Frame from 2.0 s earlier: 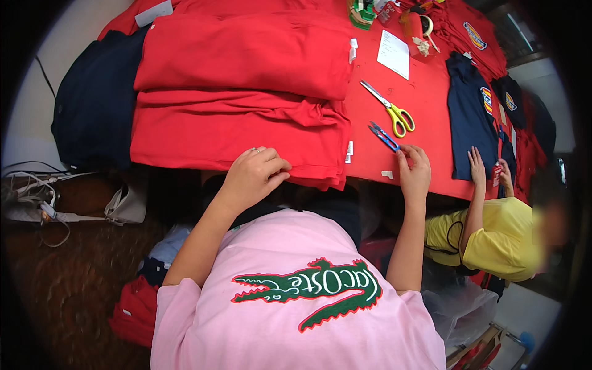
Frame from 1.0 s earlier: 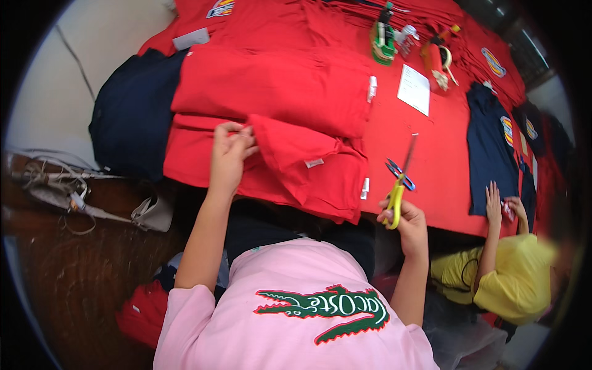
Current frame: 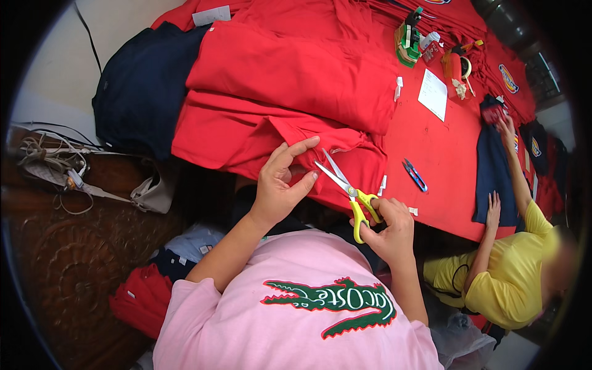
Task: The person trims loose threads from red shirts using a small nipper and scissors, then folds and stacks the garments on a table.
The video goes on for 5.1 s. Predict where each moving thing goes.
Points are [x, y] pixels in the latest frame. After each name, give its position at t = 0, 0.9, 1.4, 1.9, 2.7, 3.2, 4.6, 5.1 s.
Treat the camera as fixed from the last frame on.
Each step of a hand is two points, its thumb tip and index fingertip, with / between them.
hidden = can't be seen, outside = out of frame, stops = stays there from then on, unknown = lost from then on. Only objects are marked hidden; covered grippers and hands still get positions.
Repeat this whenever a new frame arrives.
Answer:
yellow-handled scissors: [352, 192] [339, 180] [339, 180] [340, 182] [331, 182] [325, 177] [355, 154] [373, 151]
red shirt: [278, 143] [265, 137] [264, 138] [263, 137] [259, 138] [258, 137] [253, 142] [257, 149]
left hand: [314, 176]/[315, 140] [308, 171]/[281, 119] [312, 173]/[284, 121] [304, 162]/[283, 122] [296, 162]/[271, 126] [300, 170]/[275, 129] [292, 175]/[281, 148] [194, 157]/[185, 146]
right hand: [359, 221]/[371, 208] [351, 208]/[364, 191] [348, 209]/[360, 195] [347, 210]/[359, 200] [343, 209]/[351, 200] [331, 205]/[346, 195] [333, 186]/[343, 168] [371, 179]/[378, 177]

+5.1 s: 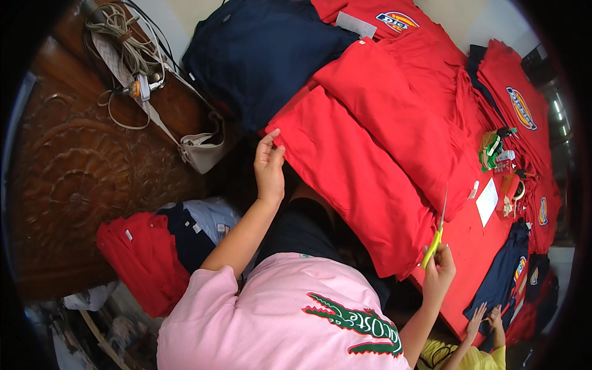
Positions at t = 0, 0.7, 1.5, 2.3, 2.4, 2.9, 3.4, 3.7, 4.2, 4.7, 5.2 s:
yellow-handled scissors: [438, 231] [324, 164] [325, 161] [434, 264] [404, 262] [420, 262] [412, 257] [527, 254] [449, 272] [424, 257] [407, 258]
red shirt: [352, 178] [361, 160] [360, 159] [349, 178] [352, 179] [341, 175] [338, 183] [416, 118] [407, 135] stops
red shirt: hidden hidden hidden hidden hidden hidden hidden [373, 194] [365, 193] [364, 183] [371, 185]
left hand: [284, 146]/[279, 130] [303, 151]/[282, 117] [306, 155]/[283, 117] [274, 133]/[271, 127] [279, 123]/[273, 133] [257, 115]/[255, 126] [258, 113]/[258, 121] [362, 21]/[367, 7] [357, 228]/[361, 224] [369, 204]/[376, 198] [399, 202]/[398, 190]
right hand: [422, 250]/[427, 251] [333, 191]/[345, 183] [333, 186]/[343, 179] [412, 268]/[419, 270] [384, 273]/[392, 275] [398, 275]/[404, 274] [389, 276]/[397, 270] [513, 234]/[515, 230] [433, 278]/[426, 277] [408, 268]/[408, 267] [393, 275]/[404, 272]

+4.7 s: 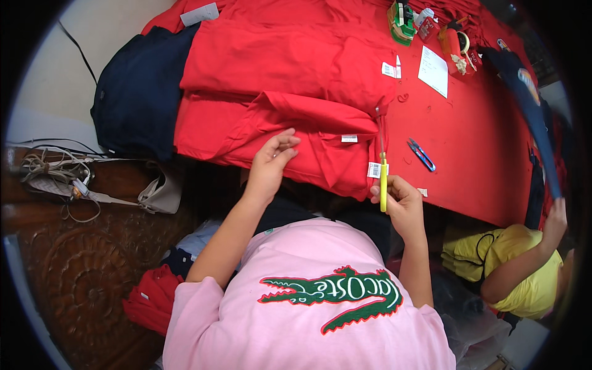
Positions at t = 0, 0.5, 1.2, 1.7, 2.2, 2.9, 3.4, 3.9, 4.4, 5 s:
yellow-handled scissors: [384, 165] [366, 176] [361, 182] [351, 176] [346, 171] [352, 178] [347, 174] [339, 169] stops
red shirt: [279, 134] [280, 132] [282, 136] [280, 137] [278, 138] [279, 137] [277, 137] [276, 137] [272, 136] [267, 134]
left hand: [292, 150]/[296, 140] [314, 129]/[307, 119] [315, 150]/[314, 132] [324, 167]/[309, 121] [322, 166]/[301, 118] [323, 158]/[309, 119] [324, 164]/[303, 117] [320, 163]/[296, 116] [316, 159]/[293, 117] [309, 157]/[282, 118]
right hand: [373, 186]/[375, 184] [360, 202]/[372, 192] [364, 208]/[380, 200] [356, 205]/[371, 191] [350, 201]/[367, 189] [355, 204]/[371, 201] [350, 201]/[365, 194] [342, 198]/[360, 189] [340, 198]/[356, 191] [336, 194]/[355, 188]

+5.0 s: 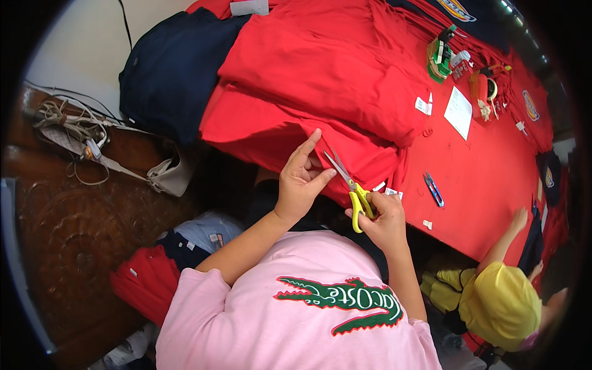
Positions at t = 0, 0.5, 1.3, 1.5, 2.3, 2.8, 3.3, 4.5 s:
yellow-handled scissors: [353, 187] [349, 178] [353, 179] [348, 178] [344, 175] [345, 178] [341, 174] [287, 153]
red shirt: [296, 141] [292, 134] [293, 134] [293, 135] [290, 134] [290, 134] [287, 133] [283, 131]
left hand: [333, 172]/[315, 129] [329, 174]/[311, 130] [323, 166]/[305, 130] [320, 166]/[304, 131] [320, 167]/[299, 127] [315, 160]/[295, 127] [309, 163]/[290, 129] [229, 140]/[217, 126]
right hand: [350, 212]/[368, 210] [347, 204]/[363, 193] [353, 204]/[369, 199] [348, 203]/[365, 198] [347, 200]/[362, 192] [347, 204]/[360, 196] [347, 200]/[359, 194] [299, 175]/[313, 166]

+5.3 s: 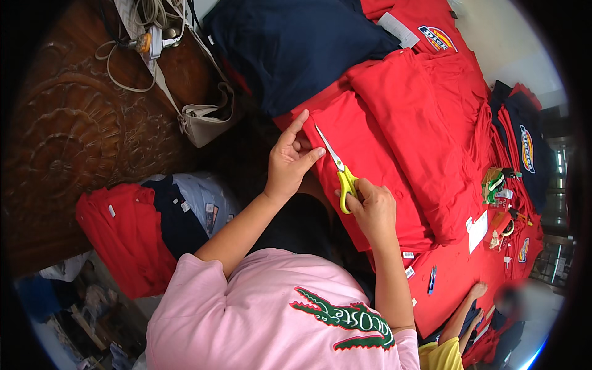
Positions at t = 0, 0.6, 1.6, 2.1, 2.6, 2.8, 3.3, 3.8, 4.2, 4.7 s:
yellow-handled scissors: [341, 167] [347, 165] [423, 281] [402, 284] [491, 302] [417, 291] [407, 268] [389, 265] [388, 262] [385, 261]
red shirt: [363, 165] [364, 163] [351, 176] [348, 184] [413, 148] stops
red shirt: hidden hidden hidden hidden [419, 245] [419, 245] [418, 244] [403, 221] [419, 228] [417, 226]
left hand: [323, 153]/[307, 112] [326, 158]/[309, 114] [269, 98]/[269, 95] [275, 110]/[279, 119] [419, 160]/[421, 162] [356, 243]/[351, 246] [373, 253]/[370, 252] [379, 229]/[388, 221] [388, 241]/[404, 215] [387, 242]/[403, 208]
right hand: [345, 194]/[359, 195] [351, 190]/[364, 195] [411, 279]/[420, 276] [386, 294]/[392, 293] [475, 285]/[477, 284] [401, 292]/[407, 287] [394, 287]/[399, 279] [376, 287]/[382, 284] [372, 281]/[388, 281] [371, 280]/[384, 285]

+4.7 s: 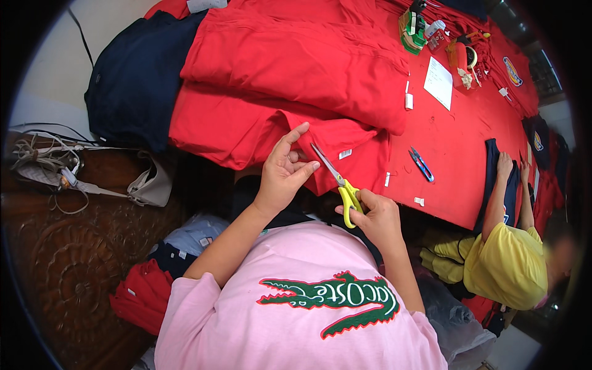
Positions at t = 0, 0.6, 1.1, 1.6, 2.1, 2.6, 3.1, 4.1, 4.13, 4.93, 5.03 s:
yellow-handled scissors: [342, 184] [342, 179] [339, 179] [340, 180] [338, 177] [338, 178] [338, 174] [362, 131] [361, 129] [371, 178] [373, 178]
red shirt: [274, 134] [271, 132] [268, 133] [266, 133] [267, 133] [267, 132] [263, 132] [264, 143] [263, 143] [253, 157] [245, 156]
left hand: [316, 166]/[303, 124] [314, 161]/[302, 123] [310, 162]/[299, 123] [309, 164]/[296, 122] [312, 165]/[297, 121] [311, 158]/[296, 120] [310, 157]/[290, 118] [237, 124]/[237, 118] [237, 125]/[236, 119] [152, 165]/[165, 142] [152, 167]/[167, 143]
right hand: [339, 212]/[361, 208] [341, 206]/[358, 202] [335, 208]/[356, 199] [339, 209]/[358, 199] [336, 205]/[356, 195] [337, 205]/[355, 198] [339, 200]/[353, 199] [340, 151]/[344, 126] [340, 151]/[344, 126] [363, 202]/[370, 196] [365, 203]/[372, 196]

